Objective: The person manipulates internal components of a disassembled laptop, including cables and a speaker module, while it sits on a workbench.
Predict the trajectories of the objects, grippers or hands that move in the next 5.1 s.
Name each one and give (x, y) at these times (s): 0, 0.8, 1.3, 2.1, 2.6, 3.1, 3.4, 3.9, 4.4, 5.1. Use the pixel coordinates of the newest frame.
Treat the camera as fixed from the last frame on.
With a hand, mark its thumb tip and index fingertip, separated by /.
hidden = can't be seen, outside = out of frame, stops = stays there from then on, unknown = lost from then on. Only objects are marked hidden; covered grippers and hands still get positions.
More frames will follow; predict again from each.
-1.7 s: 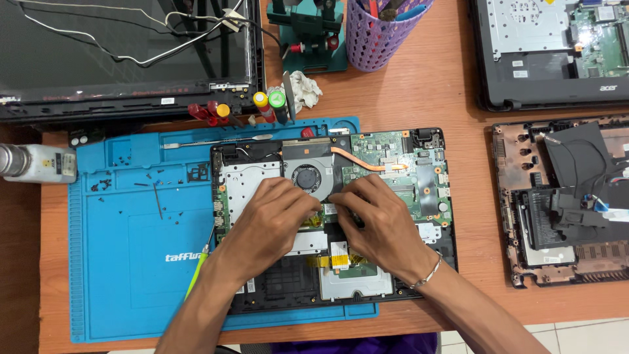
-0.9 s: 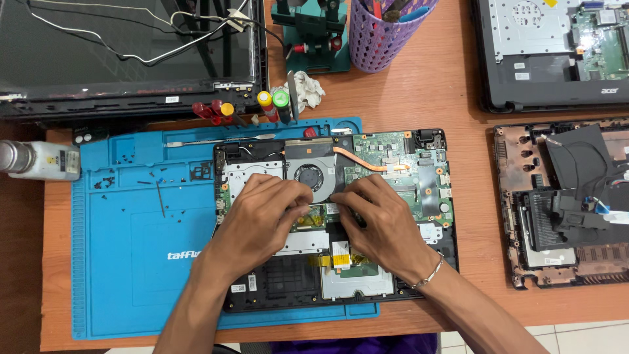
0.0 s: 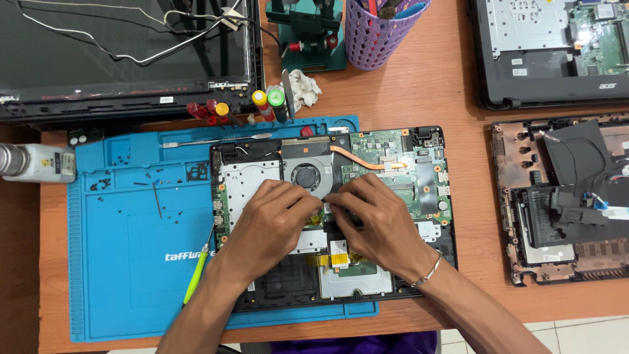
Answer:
thin black and white antenna cables: (323, 202) (324, 202) (322, 201) (322, 202) (322, 202) (322, 202) (322, 202) (322, 201) (321, 203) (296, 206)
left hand: (302, 214)/(315, 206) (301, 220)/(317, 208) (310, 226)/(315, 217) (301, 216)/(313, 207) (297, 216)/(313, 207) (300, 218)/(315, 209) (302, 221)/(314, 209) (312, 227)/(318, 212) (310, 232)/(314, 223) (280, 200)/(278, 194)
right hand: (336, 212)/(332, 199) (336, 212)/(332, 199) (338, 212)/(332, 199) (337, 216)/(331, 203) (338, 215)/(332, 201) (338, 215)/(332, 201) (338, 215)/(333, 200) (340, 216)/(334, 199) (340, 213)/(334, 199) (340, 230)/(323, 212)

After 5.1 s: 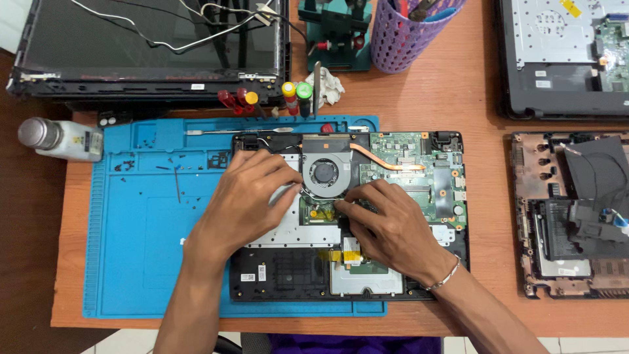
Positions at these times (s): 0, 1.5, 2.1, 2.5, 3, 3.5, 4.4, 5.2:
left hand: (298, 189)/(297, 182) (299, 202)/(300, 186) (298, 196)/(299, 186) (302, 200)/(300, 186) (299, 194)/(299, 187) (301, 196)/(300, 187) (304, 197)/(302, 184) (288, 185)/(294, 180)
right hand: (354, 224)/(339, 204) (358, 226)/(318, 206) (356, 225)/(319, 203) (354, 226)/(322, 201) stops

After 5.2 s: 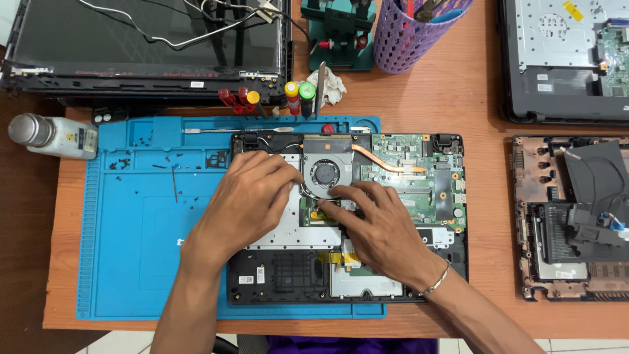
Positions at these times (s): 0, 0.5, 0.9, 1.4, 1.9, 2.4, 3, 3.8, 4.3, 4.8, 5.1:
left hand: (289, 186)/(295, 181) (291, 204)/(304, 199) (301, 208)/(313, 204) (294, 204)/(303, 200) (289, 204)/(299, 199) (287, 206)/(299, 200) (288, 206)/(299, 200) (287, 204)/(296, 201) (285, 204)/(294, 201) (293, 206)/(309, 201) (301, 212)/(312, 205)
right hand: (349, 227)/(320, 199) (351, 226)/(332, 205) (353, 226)/(334, 206) (355, 226)/(337, 204) (355, 233)/(324, 205) (354, 232)/(324, 202) (358, 233)/(324, 200) (356, 232)/(325, 203) (354, 227)/(326, 199) (351, 229)/(326, 207) (352, 229)/(330, 208)

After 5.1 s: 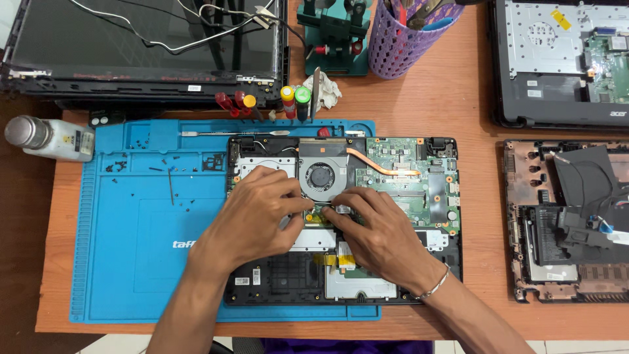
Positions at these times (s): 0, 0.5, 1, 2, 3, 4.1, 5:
left hand: (297, 214)/(309, 208) (300, 219)/(311, 210) (306, 222)/(313, 208) (304, 217)/(300, 214) (291, 212)/(298, 203) (285, 211)/(291, 205) (288, 212)/(296, 204)
right hand: (348, 232)/(326, 210) (349, 233)/(324, 208) (351, 232)/(325, 205) (351, 235)/(323, 206) (351, 233)/(324, 204) (333, 240)/(315, 198) (346, 256)/(326, 214)

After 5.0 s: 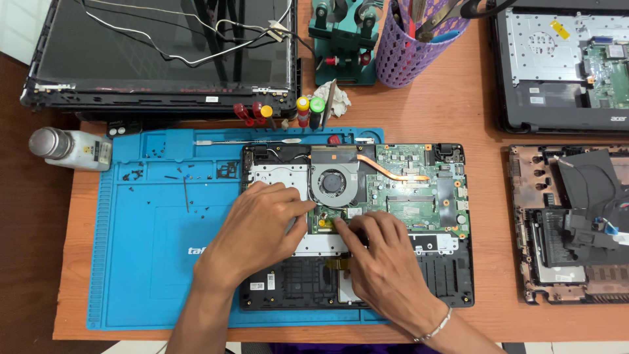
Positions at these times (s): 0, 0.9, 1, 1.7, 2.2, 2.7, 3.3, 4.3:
left hand: (303, 218)/(311, 209) (306, 229)/(316, 213) (302, 236)/(312, 219) (324, 259)/(326, 226) (321, 256)/(331, 226) (322, 254)/(330, 226) (325, 257)/(340, 222) (325, 257)/(337, 228)
right hand: (359, 260)/(339, 219) (381, 251)/(346, 210) (381, 250)/(346, 209) (386, 265)/(346, 226) (387, 268)/(349, 232) (381, 266)/(343, 226) (379, 263)/(350, 231) (379, 263)/(349, 227)

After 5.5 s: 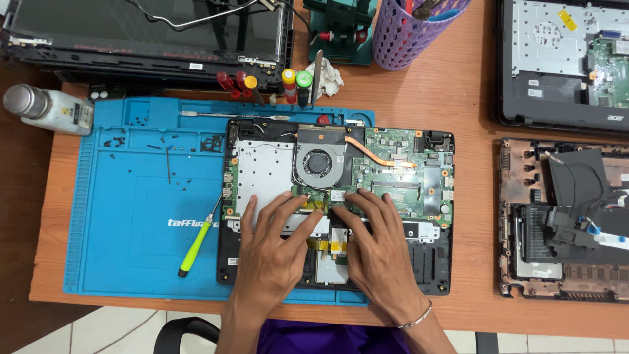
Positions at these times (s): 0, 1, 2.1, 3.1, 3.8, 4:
left hand: (302, 241)/(318, 212) (303, 240)/(316, 212) (308, 240)/(317, 209) (314, 235)/(314, 202) (310, 239)/(312, 211) (308, 243)/(315, 216)
right hand: (357, 241)/(337, 207) (355, 243)/(324, 202) (354, 242)/(324, 202) (351, 244)/(327, 212) (349, 243)/(321, 199) (348, 241)/(321, 199)

